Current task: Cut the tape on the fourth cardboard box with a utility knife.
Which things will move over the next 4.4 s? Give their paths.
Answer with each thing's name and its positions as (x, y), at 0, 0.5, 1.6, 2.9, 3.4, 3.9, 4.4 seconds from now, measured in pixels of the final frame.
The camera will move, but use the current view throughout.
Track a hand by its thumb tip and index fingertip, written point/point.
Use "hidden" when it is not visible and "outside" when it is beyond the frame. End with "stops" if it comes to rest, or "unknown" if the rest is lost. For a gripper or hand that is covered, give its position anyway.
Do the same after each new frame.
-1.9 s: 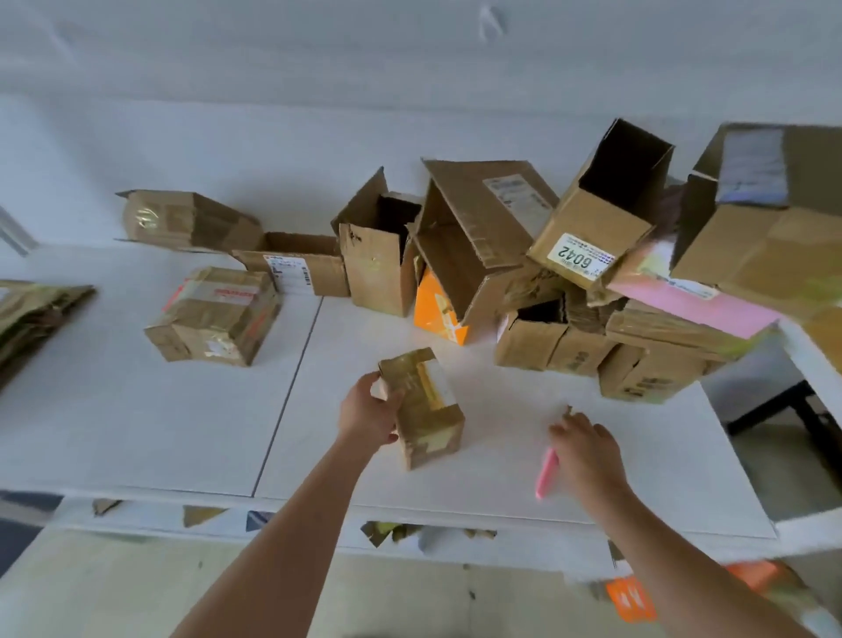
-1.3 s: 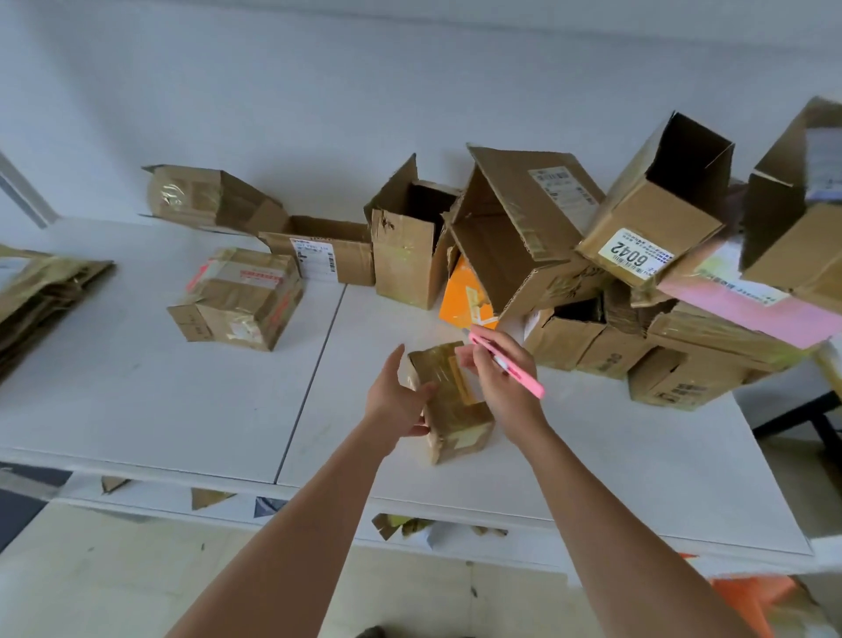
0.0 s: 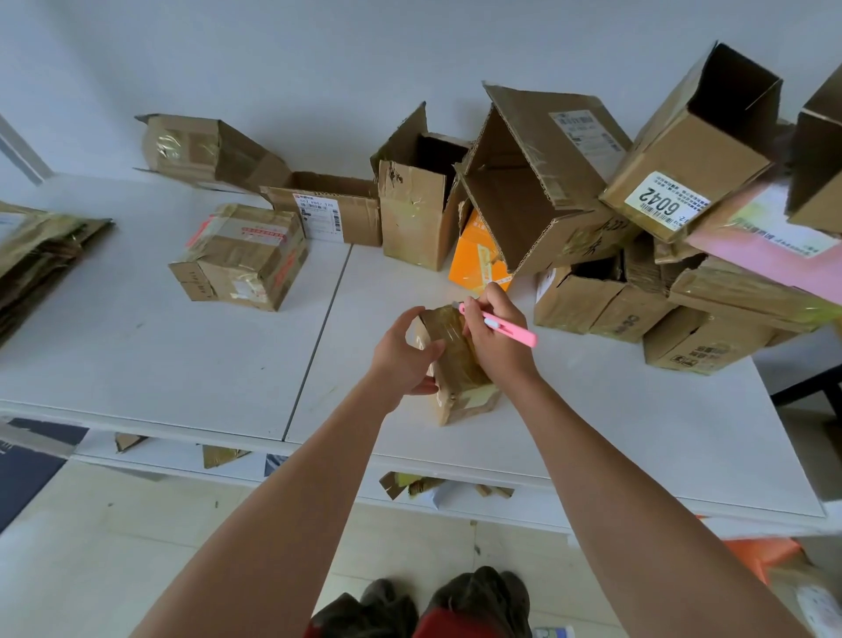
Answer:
pink utility knife: (497, 324) (505, 330) (497, 326) (533, 414) (578, 429) (567, 396) (559, 383)
left hand: (442, 340)/(428, 309) (441, 339)/(429, 312) (440, 339)/(428, 311) (440, 339)/(431, 312) (436, 338)/(406, 331) (448, 355)/(440, 311) (453, 371)/(447, 323)
right hand: (466, 303)/(476, 316) (471, 311)/(485, 328) (464, 305)/(474, 317) (491, 376)/(512, 401) (546, 385)/(550, 411) (551, 356)/(547, 374) (544, 344)/(540, 364)

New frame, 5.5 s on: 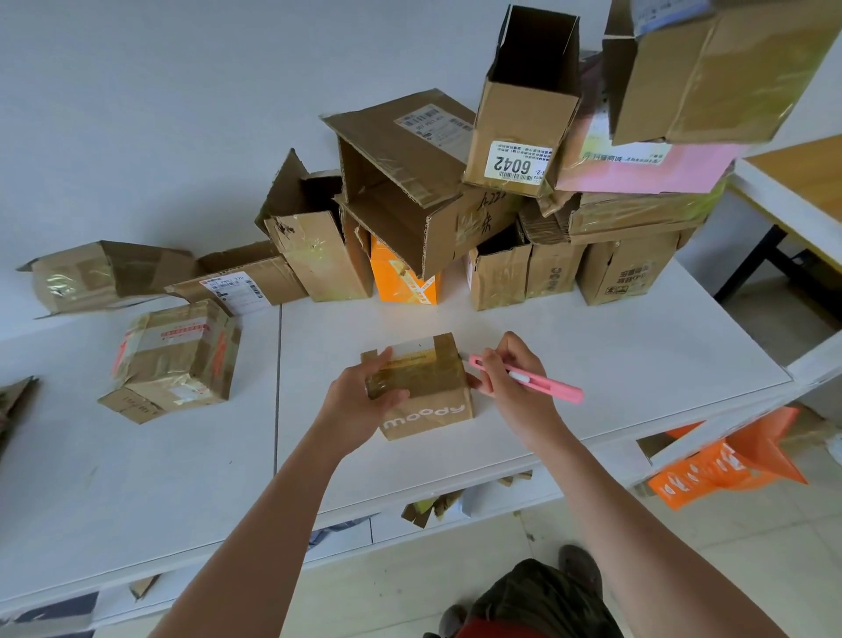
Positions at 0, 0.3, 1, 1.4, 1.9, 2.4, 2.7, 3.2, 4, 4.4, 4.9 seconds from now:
small cardboard box with yellow tape: (418, 385) (421, 388) (422, 389) (376, 382) (390, 382) stops
pink utility knife: (522, 378) (535, 392) (554, 445) (516, 434) (492, 385) (484, 380) (482, 382) (499, 408) (490, 386) (497, 406) (499, 404)
left hand: (400, 386)/(386, 342) (399, 386)/(391, 340) (401, 395)/(391, 333) (385, 365)/(332, 367) (389, 391)/(362, 335) (386, 392)/(376, 344) stops
right hand: (484, 352)/(498, 371) (488, 366)/(504, 385) (513, 404)/(523, 427) (489, 389)/(488, 409) (465, 348)/(465, 365) (454, 347)/(459, 365) (455, 348)/(461, 366) (462, 379)/(471, 398) (457, 355)/(467, 373) (462, 371)/(475, 390) (467, 369)/(473, 387)

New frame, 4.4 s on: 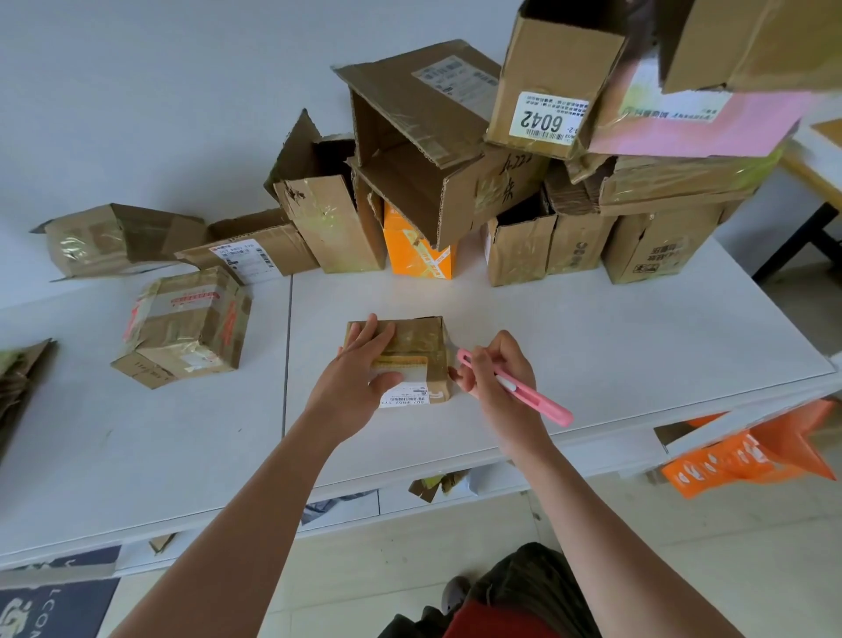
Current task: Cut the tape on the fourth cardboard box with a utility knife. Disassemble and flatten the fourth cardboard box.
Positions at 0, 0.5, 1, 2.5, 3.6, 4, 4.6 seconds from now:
small cardboard box with yellow tape: (399, 360) (401, 357) (399, 358) (374, 335) (371, 346) (362, 344) (385, 371)
pink utility knife: (512, 385) (513, 384) (513, 407) (532, 366) stops
left hand: (393, 370)/(387, 318) (394, 365)/(388, 314) (390, 366)/(385, 314) (359, 348)/(340, 308) (341, 359)/(332, 326) (307, 356)/(322, 329) (377, 364)/(365, 338)
right hand: (475, 348)/(488, 368) (481, 346)/(487, 365) (473, 371)/(482, 390) (357, 327)/(391, 292) (401, 336)/(379, 293) (408, 342)/(393, 297) (400, 379)/(418, 340)

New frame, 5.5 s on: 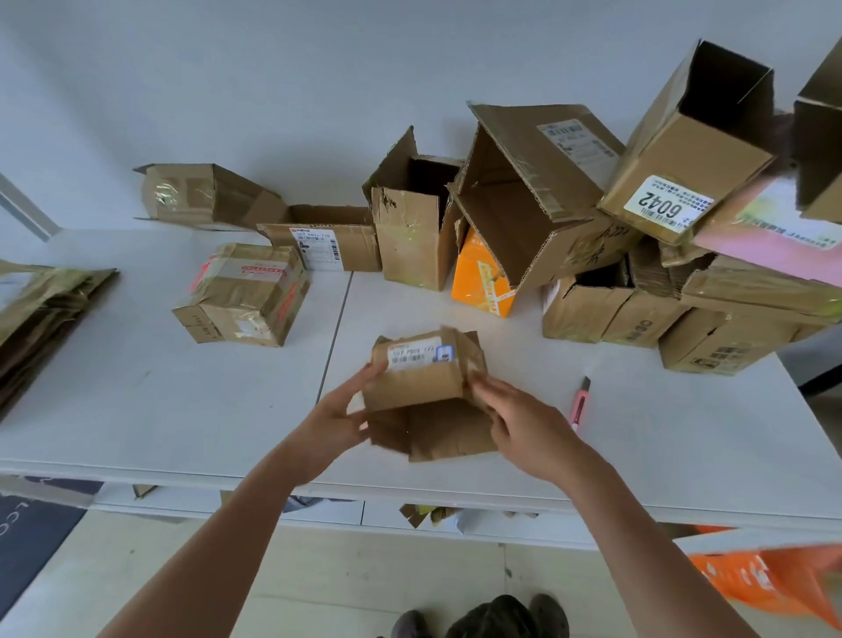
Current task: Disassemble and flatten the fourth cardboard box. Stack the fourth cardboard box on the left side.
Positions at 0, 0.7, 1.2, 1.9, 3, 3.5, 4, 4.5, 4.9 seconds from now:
small cardboard box with yellow tape: (429, 393) (414, 406) (412, 416) (415, 425) (394, 419) (339, 408) (333, 407) stops
cardboard box with red-printed tape: (245, 295) (245, 295) (245, 295) (245, 295) (245, 295) (245, 295) (245, 295) (237, 283) (395, 325)
left hand: (370, 430)/(392, 365) (371, 379)/(368, 397) (368, 394)/(341, 380) (366, 384)/(355, 397) (387, 415)/(344, 383) (313, 430)/(294, 396) (218, 328)/(191, 315) (193, 305)/(192, 291) (362, 290)/(362, 294)
right hand: (493, 414)/(465, 369) (427, 401)/(454, 343) (430, 411)/(464, 380) (439, 415)/(470, 376) (425, 423)/(431, 377) (367, 412)/(362, 383) (285, 288)/(304, 263) (254, 256)/(267, 217) (412, 302)/(449, 297)

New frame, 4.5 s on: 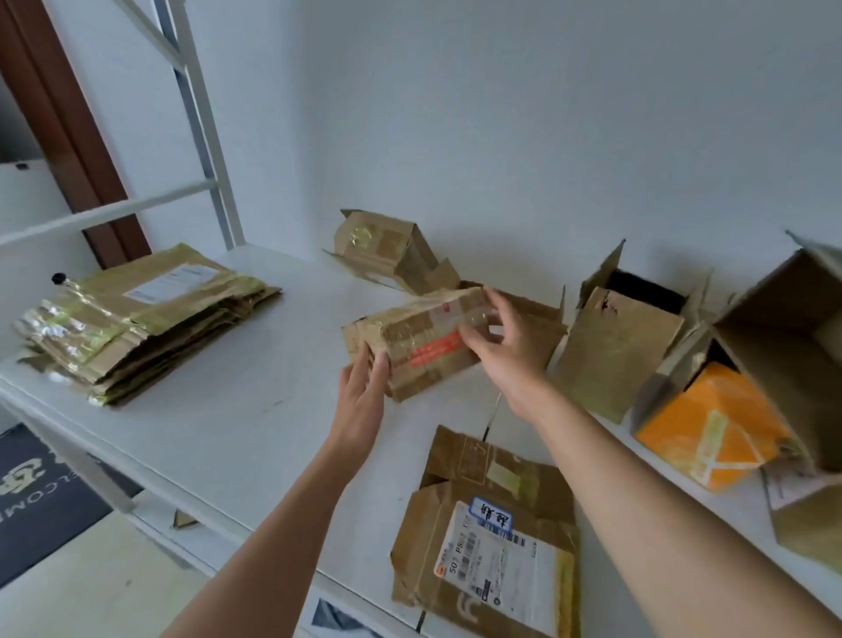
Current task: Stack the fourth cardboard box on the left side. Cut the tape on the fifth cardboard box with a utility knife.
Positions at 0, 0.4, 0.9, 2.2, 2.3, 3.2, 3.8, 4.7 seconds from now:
cardboard box with red-printed tape: (424, 339) (681, 472) (769, 636) (745, 634) (750, 637) (757, 637) (761, 635) outside
left hand: (380, 349)/(371, 333) (646, 408)/(621, 409) (708, 532)/(708, 537) (712, 532)/(686, 496) (712, 536)/(688, 497) (725, 537)/(707, 522) (691, 535)/(679, 540) (794, 637)/(769, 535)
right hand: (455, 318)/(478, 282) (748, 454)/(766, 459) outside (831, 532)/outside (832, 535)/outside outside outside outside

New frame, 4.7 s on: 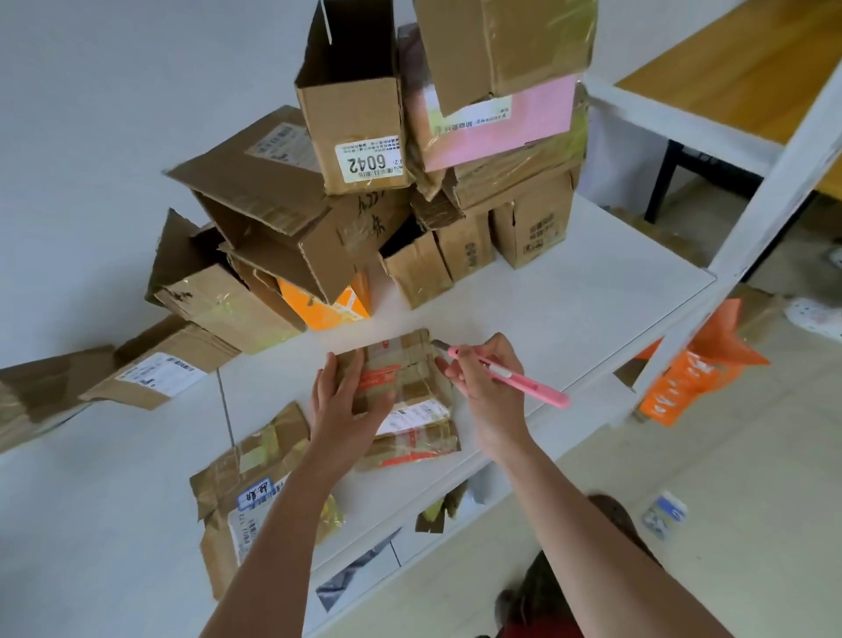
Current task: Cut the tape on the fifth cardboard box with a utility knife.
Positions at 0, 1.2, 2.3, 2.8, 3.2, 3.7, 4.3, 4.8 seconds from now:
pink utility knife: (503, 374) (496, 402) (575, 407) (519, 393) (556, 398) (523, 371) (517, 382) (518, 409)
cardboard box with red-printed tape: (395, 396) (395, 394) (401, 391) (400, 393) (423, 377) (418, 369) stops
left hand: (390, 389)/(358, 345) (390, 393)/(357, 348) (402, 376)/(362, 344) (372, 357)/(360, 337) (418, 365)/(397, 320) (414, 382)/(385, 330) stops
right hand: (456, 348)/(467, 359) (450, 372)/(463, 386) (512, 378)/(531, 391) (475, 365)/(470, 380) (512, 366)/(510, 377) (488, 347)/(489, 352) (484, 353)/(486, 362) (482, 374)/(486, 384)

